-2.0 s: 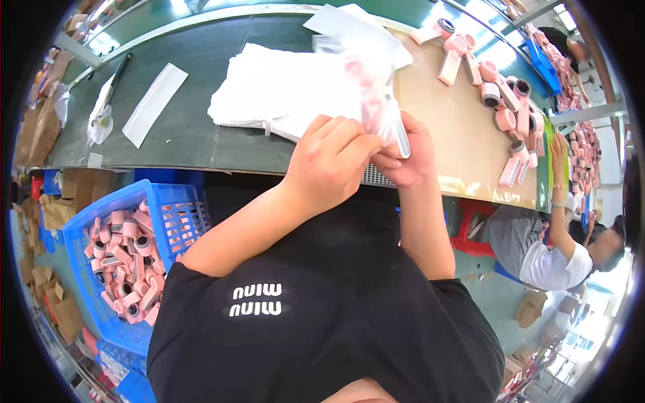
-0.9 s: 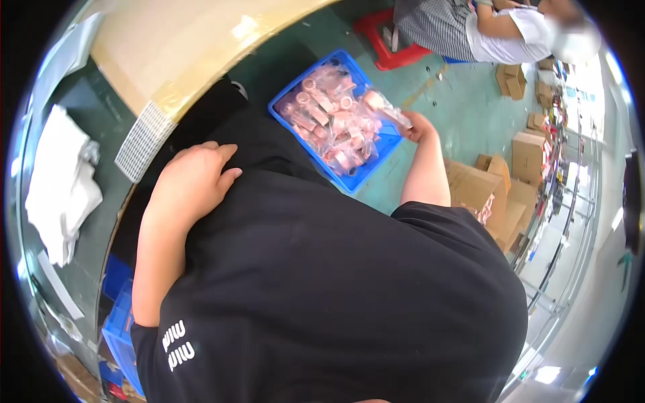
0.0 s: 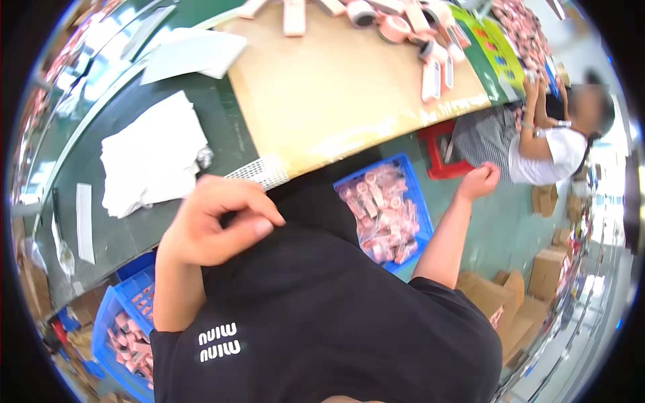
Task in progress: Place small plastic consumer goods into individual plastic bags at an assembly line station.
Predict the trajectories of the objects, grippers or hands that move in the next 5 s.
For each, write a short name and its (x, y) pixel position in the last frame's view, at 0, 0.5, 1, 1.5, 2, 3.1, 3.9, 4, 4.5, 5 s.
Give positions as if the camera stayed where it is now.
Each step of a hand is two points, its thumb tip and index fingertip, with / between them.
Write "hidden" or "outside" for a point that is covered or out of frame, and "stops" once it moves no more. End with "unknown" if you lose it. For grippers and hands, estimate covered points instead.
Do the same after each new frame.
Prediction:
pink handheld fan: (432, 71) (401, 65) (249, 121) (232, 129) (209, 129) (152, 179) (136, 201) (144, 194) (109, 194) (404, 203)
clear plastic bag: hidden hidden hidden hidden hidden (156, 160) (184, 125) (189, 121) (178, 120) (419, 198)
left hand: (262, 217)/(273, 213) (195, 122)/(186, 128) (182, 120)/(182, 122) (164, 123)/(169, 121) (181, 126)/(177, 131) (149, 144)/(150, 141) (216, 176)/(210, 173) (226, 176)/(217, 170) (206, 160)/(198, 152) (302, 223)/(312, 217)
right hand: (483, 165)/(480, 164) (409, 75)/(415, 72) (320, 115)/(299, 110) (293, 111)/(280, 111) (267, 107)/(261, 110) (211, 144)/(210, 124) (222, 109)/(214, 109) (232, 100)/(219, 111) (211, 131)/(215, 132) (463, 177)/(464, 179)

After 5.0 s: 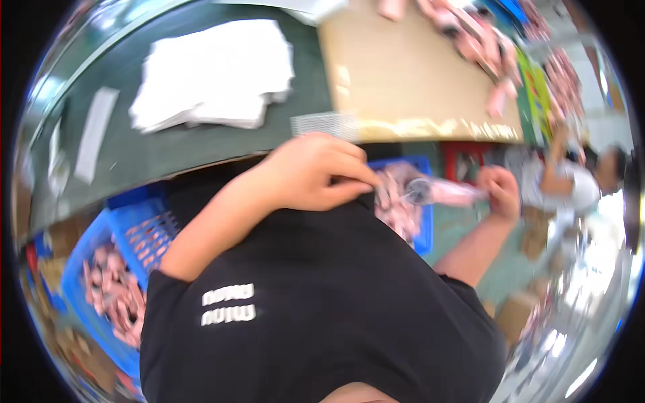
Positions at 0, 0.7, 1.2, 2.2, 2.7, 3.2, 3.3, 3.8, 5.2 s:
pink handheld fan: (439, 192) (379, 232) hidden hidden hidden hidden hidden hidden hidden
pink handheld fan: (499, 98) (499, 98) (499, 98) (306, 57) (268, 63) (286, 70) (295, 70) (260, 58) (445, 199)
clear plastic bag: (443, 192) (379, 230) hidden hidden hidden hidden hidden hidden hidden
clear plastic bag: hidden hidden hidden hidden (245, 68) (269, 44) (277, 41) (265, 40) (441, 198)
left hand: (358, 188)/(371, 184) (349, 190)/(346, 186) (351, 178)/(356, 175) (247, 54)/(242, 52) (247, 48)/(250, 45) (284, 104)/(292, 93) (293, 110)/(298, 100) (291, 96)/(283, 93) (331, 212)/(316, 203)
right hand: (487, 183)/(485, 186) (387, 232)/(385, 233) (506, 103)/(516, 108) (330, 46)/(304, 51) (277, 62)/(279, 68) (312, 53)/(283, 47) (316, 51)/(290, 47) (314, 63)/(314, 69) (464, 191)/(460, 189)

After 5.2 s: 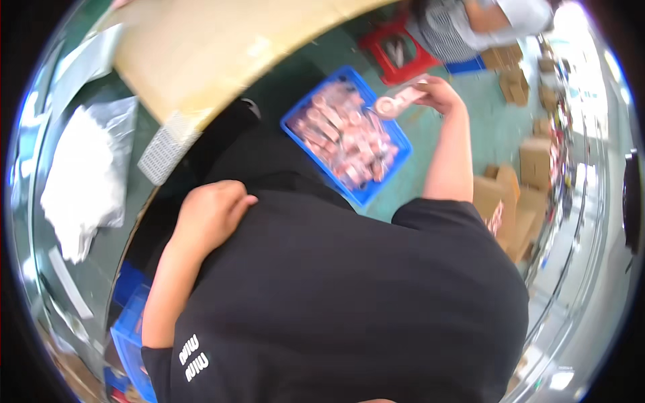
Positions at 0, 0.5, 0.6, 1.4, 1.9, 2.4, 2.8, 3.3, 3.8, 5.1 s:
pink handheld fan: (399, 102) (361, 173) (355, 179) hidden hidden hidden hidden hidden hidden hidden
pink handheld fan: hidden hidden hidden hidden hidden hidden outside outside (239, 16) (237, 17)
clear plastic bag: (395, 103) (361, 171) (354, 177) hidden hidden hidden hidden hidden hidden hidden
clear plastic bag: (116, 141) (116, 141) (116, 141) (116, 141) (116, 141) (116, 141) (116, 141) (115, 144) hidden (69, 343)
left hand: (253, 202)/(234, 203) (282, 150)/(265, 152) (279, 167)/(261, 169) (271, 164)/(252, 172) (261, 163)/(243, 174) (291, 157)/(286, 159) (85, 146)/(82, 142) (111, 151)/(107, 148) (62, 207)/(58, 183) (115, 126)/(112, 131)
right hand: (415, 84)/(411, 83) (364, 187)/(367, 188) (352, 192)/(357, 192) (346, 163)/(362, 141) (348, 156)/(364, 139) (338, 137)/(346, 127) outside outside (255, 11)/(256, 3) (252, 15)/(255, 3)

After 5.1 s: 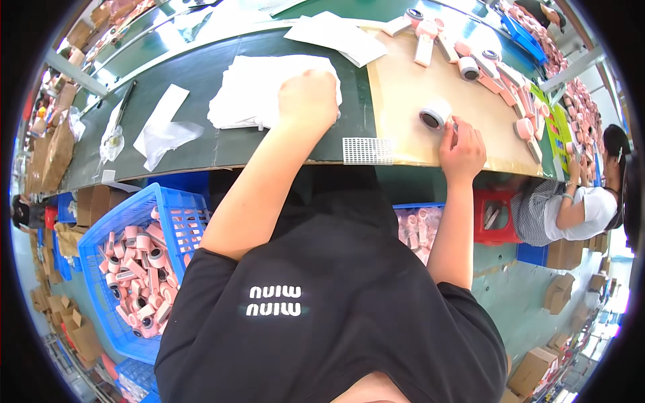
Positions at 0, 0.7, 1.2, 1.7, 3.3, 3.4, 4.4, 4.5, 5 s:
pink handheld fan: (440, 118) (445, 117) (444, 114) (345, 87) (353, 116) (357, 115) (465, 242) (461, 233) (418, 267)
clear plastic bag: hidden hidden hidden (316, 93) (343, 92) (346, 90) (474, 243) (466, 236) (420, 267)
left hand: (330, 98)/(321, 97) (316, 81)/(312, 78) (320, 79)/(312, 80) (311, 77)/(309, 81) (353, 143)/(352, 139) (353, 145)/(353, 140) (380, 239)/(388, 224) (380, 233)/(386, 217) (397, 226)/(400, 212)
right hand: (449, 124)/(454, 119) (454, 126)/(460, 119) (454, 121)/(459, 116) (354, 79)/(349, 77) (356, 110)/(354, 101) (360, 109)/(356, 100) (494, 243)/(492, 250) (474, 250)/(472, 256) (403, 268)/(399, 268)

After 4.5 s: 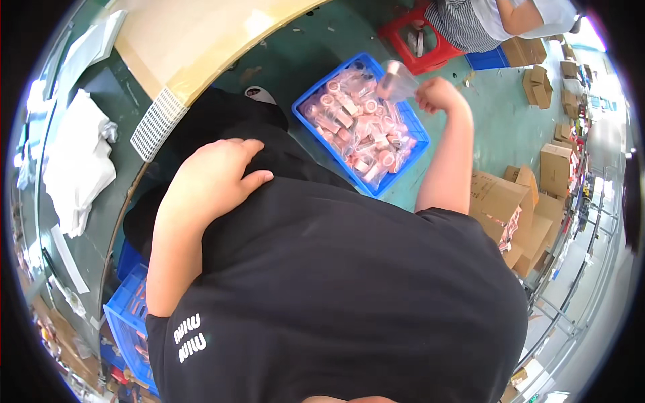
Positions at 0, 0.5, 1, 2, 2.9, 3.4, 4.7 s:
pink handheld fan: (388, 83) (378, 136) hidden hidden hidden hidden hidden
pink handheld fan: outside outside outside (203, 23) (81, 143) (73, 154) (130, 112)
clear plastic bag: (397, 83) (379, 134) hidden hidden hidden hidden hidden
clear plastic bag: hidden hidden hidden hidden (87, 131) (76, 115) (138, 85)
left hand: (259, 174)/(256, 148) (276, 148)/(273, 126) (87, 156)/(79, 139) (84, 126)/(88, 127) (77, 137)/(78, 135) (106, 152)/(104, 151) (203, 177)/(195, 172)
right hand: (416, 92)/(419, 100) (363, 147)/(359, 149) (450, 12)/(444, 14) (228, 12)/(224, 10) (99, 117)/(96, 106) (109, 86)/(99, 103) (162, 82)/(166, 92)

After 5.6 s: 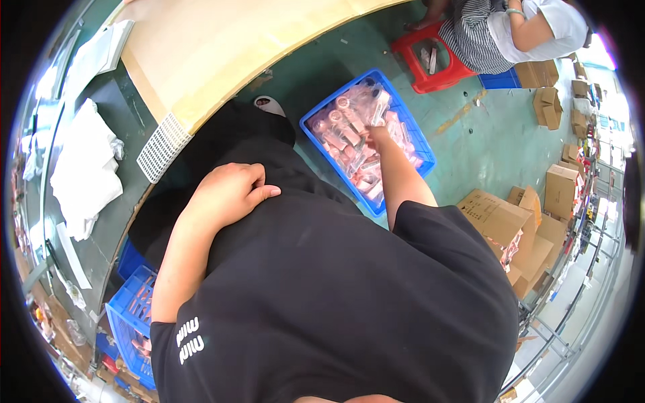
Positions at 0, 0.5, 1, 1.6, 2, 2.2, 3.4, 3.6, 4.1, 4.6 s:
pink handheld fan: outside outside outside outside (98, 51) (92, 88) (76, 104) (86, 103) (84, 106) (119, 107)
clear plastic bag: hidden hidden hidden hidden hidden hidden (67, 113) (75, 104) (84, 99) (111, 109)
left hand: (281, 190)/(256, 188) (260, 192)/(249, 184) (94, 144)/(85, 136) (86, 151)/(86, 146) (91, 133)/(95, 137) (85, 137)/(91, 139) (102, 103)/(91, 106) (91, 109)/(80, 111) (79, 112)/(75, 114) (153, 112)/(146, 106)
right hand: (372, 125)/(374, 129) (358, 148)/(362, 152) (455, 100)/(458, 98) outside (123, 29)/(111, 31) (113, 71)/(95, 71) (94, 72)/(91, 89) (99, 72)/(102, 86) (92, 92)/(104, 82) (165, 86)/(141, 56)

